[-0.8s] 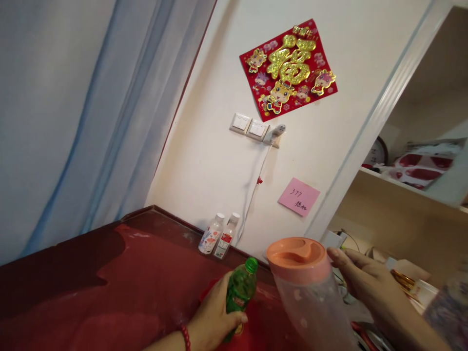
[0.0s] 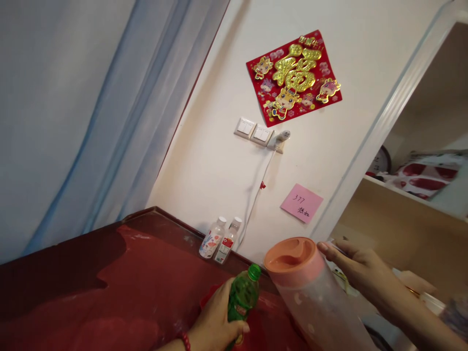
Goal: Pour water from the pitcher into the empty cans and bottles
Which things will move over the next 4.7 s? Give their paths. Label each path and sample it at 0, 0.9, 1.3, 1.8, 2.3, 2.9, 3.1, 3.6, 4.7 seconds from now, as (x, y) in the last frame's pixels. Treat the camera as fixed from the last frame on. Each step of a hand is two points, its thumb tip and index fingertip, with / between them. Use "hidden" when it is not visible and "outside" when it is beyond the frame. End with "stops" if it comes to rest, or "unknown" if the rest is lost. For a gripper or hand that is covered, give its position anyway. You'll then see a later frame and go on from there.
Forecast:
clear plastic pitcher with orange lid: (314, 300) (318, 300) (319, 300) (319, 299) (319, 296) stops
left hand: (239, 332)/(247, 281) (239, 330)/(246, 283) (240, 329)/(246, 284) (240, 330)/(247, 288) (241, 329)/(246, 291) stops

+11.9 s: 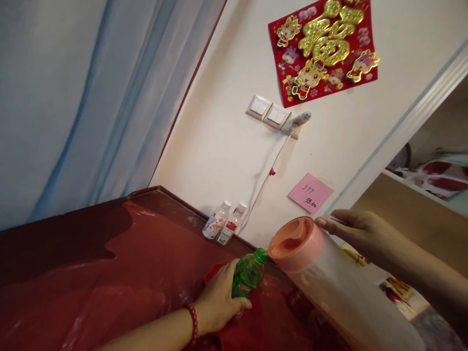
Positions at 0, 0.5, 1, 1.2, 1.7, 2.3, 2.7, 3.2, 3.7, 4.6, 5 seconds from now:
clear plastic pitcher with orange lid: (336, 285) (335, 284) (335, 285) (335, 284) (335, 284) (336, 284) (336, 285) (335, 285) (334, 287) outside outside
left hand: (243, 304)/(249, 269) (243, 304)/(249, 268) (244, 304)/(249, 267) (244, 305)/(250, 268) (242, 305)/(250, 268) (244, 305)/(249, 270) (244, 304)/(250, 269) (243, 305)/(250, 269) (244, 304)/(250, 267) (253, 289)/(246, 257) (256, 288)/(246, 256)
right hand: (315, 218)/(335, 239) (313, 222)/(334, 239) (314, 222)/(333, 239) (313, 220)/(333, 239) (314, 220)/(332, 238) (315, 221)/(332, 238) (313, 222)/(334, 239) (312, 218)/(332, 238) (312, 220)/(327, 238) outside outside

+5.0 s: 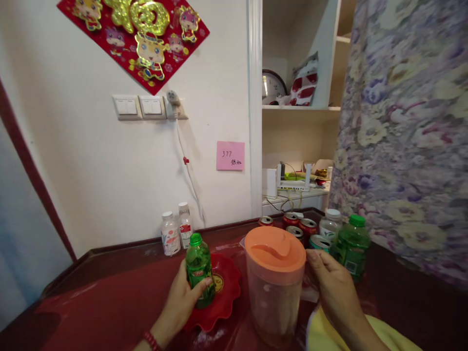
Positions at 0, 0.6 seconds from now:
right hand: (306, 252)/(301, 257) (347, 262)/(338, 248)

